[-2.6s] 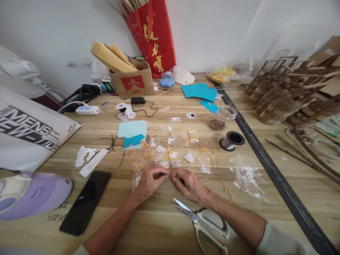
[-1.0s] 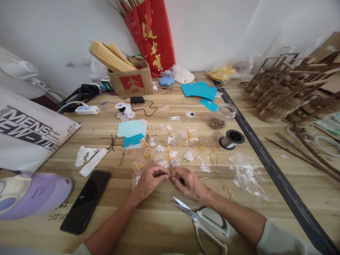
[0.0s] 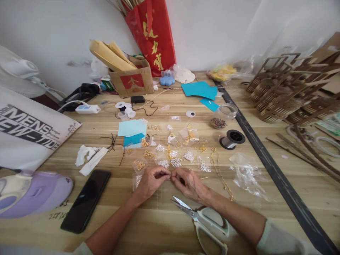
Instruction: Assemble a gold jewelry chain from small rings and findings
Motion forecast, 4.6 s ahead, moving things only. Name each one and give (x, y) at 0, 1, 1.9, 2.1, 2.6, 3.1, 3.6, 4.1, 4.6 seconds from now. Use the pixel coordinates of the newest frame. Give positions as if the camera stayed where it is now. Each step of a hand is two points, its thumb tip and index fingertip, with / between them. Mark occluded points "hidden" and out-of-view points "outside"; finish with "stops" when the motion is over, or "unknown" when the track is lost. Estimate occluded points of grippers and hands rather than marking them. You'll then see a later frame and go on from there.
left hand: (170, 177)/(172, 177) (170, 177)/(170, 178) (167, 176)/(169, 179) (165, 176)/(167, 179) (163, 180)/(165, 182) (164, 179)/(167, 182) (166, 179)/(169, 181) (162, 172)/(165, 172) (156, 168)/(158, 170)

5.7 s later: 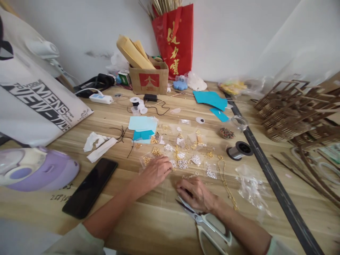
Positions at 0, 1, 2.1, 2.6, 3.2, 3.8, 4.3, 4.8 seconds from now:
thin jewelry strand with small gold and white beads: (176, 187) (181, 178) (180, 179) (179, 178) stops
left hand: (172, 169)/(170, 173) (164, 165)/(165, 168) (169, 165)/(169, 167) (169, 165)/(168, 166) (172, 172)/(170, 175) (170, 169)/(171, 172) (170, 164)/(169, 166) (173, 165)/(173, 164)
right hand: (179, 189)/(179, 192) (183, 180)/(184, 183) stops

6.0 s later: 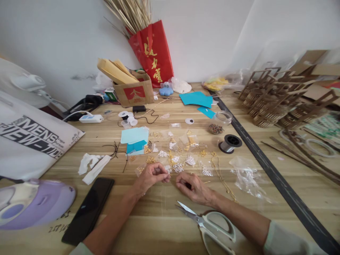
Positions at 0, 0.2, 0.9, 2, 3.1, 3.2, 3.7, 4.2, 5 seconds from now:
left hand: (171, 176)/(167, 175) (169, 175)/(169, 175) (167, 174)/(165, 172) (172, 179)/(170, 178) (174, 182)/(172, 183) stops

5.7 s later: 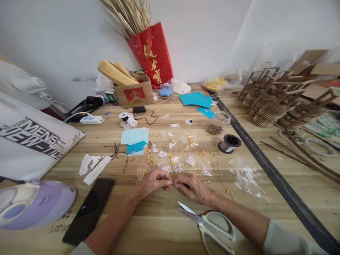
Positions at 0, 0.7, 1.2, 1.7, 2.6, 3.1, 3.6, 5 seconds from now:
right hand: (177, 185)/(176, 190) (177, 185)/(176, 191) (176, 185)/(174, 190) (176, 185)/(174, 190) (177, 185)/(174, 188) (177, 185)/(175, 187) (177, 184)/(176, 186) (179, 178)/(176, 183)

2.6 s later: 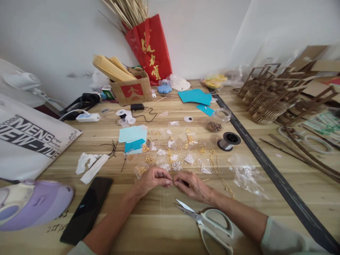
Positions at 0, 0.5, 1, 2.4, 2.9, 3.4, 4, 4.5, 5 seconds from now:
left hand: (172, 183)/(172, 182) (173, 184)/(171, 182) (175, 184)/(172, 181) (171, 180)/(168, 183) (170, 178)/(166, 180) (172, 176)/(168, 179) (172, 176)/(167, 178) (173, 177)/(171, 179) (174, 179)/(173, 178)
right hand: (175, 184)/(173, 186) (176, 183)/(173, 186) (176, 182)/(175, 185) (178, 176)/(175, 181) (178, 177)/(175, 179) (177, 179)/(176, 180) (182, 178)/(182, 183) (179, 178)/(177, 182) (180, 176)/(178, 180)

